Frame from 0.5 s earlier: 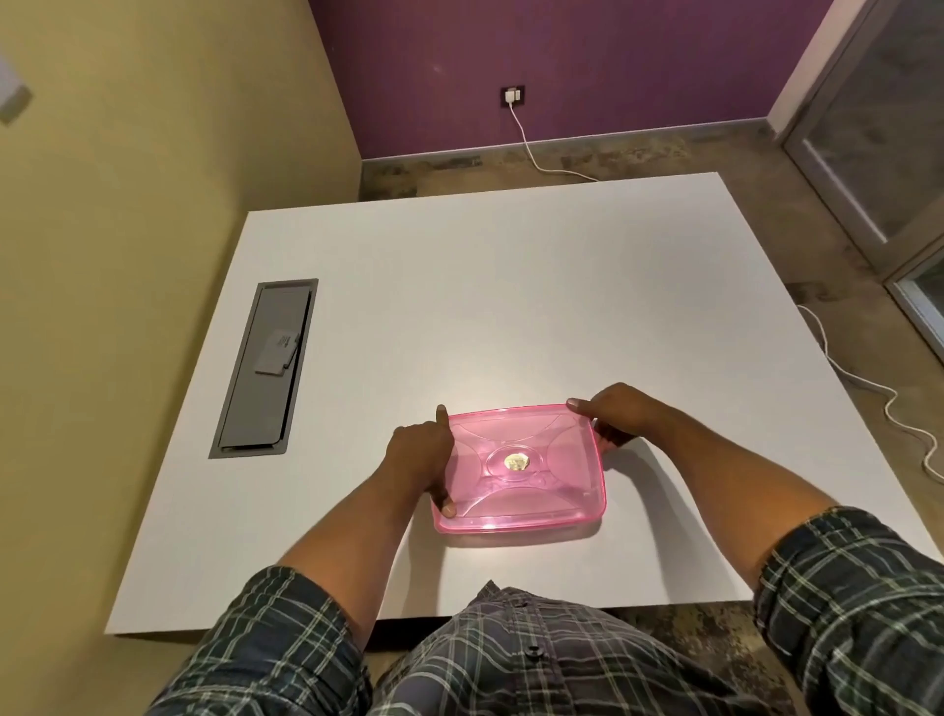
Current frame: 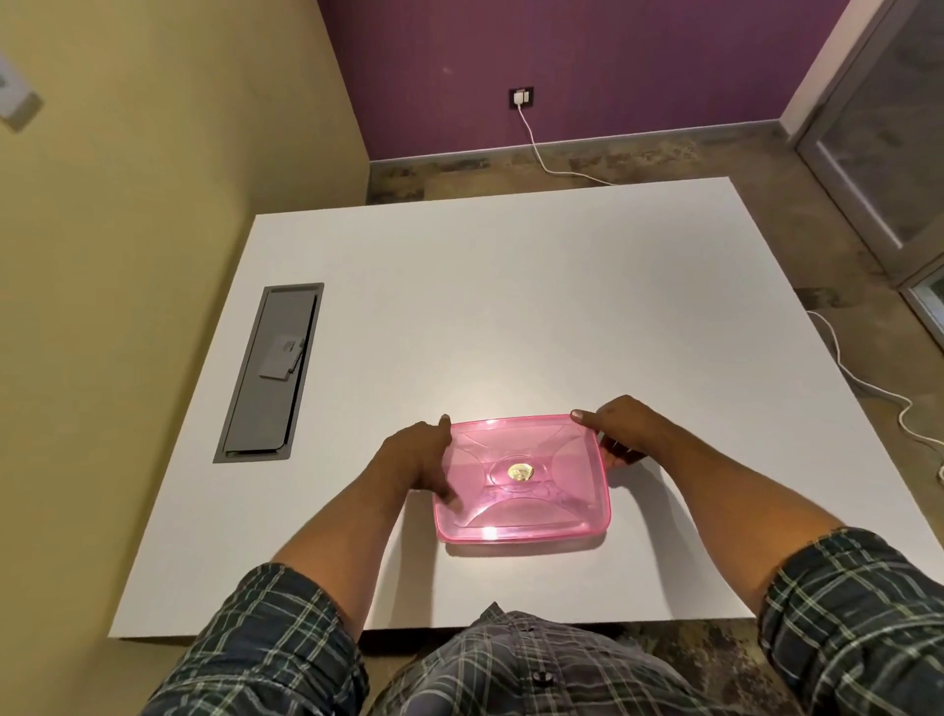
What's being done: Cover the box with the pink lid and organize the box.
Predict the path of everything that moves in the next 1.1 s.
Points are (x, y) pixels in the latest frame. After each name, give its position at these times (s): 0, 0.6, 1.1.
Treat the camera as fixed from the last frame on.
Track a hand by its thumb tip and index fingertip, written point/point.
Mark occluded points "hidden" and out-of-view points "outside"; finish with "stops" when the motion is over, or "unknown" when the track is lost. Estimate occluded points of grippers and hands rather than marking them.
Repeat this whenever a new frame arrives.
left hand: (460, 489)/(441, 432) (455, 425)/(435, 439) (452, 430)/(431, 438)
right hand: (573, 416)/(598, 443) (574, 406)/(583, 427) (587, 430)/(587, 441)

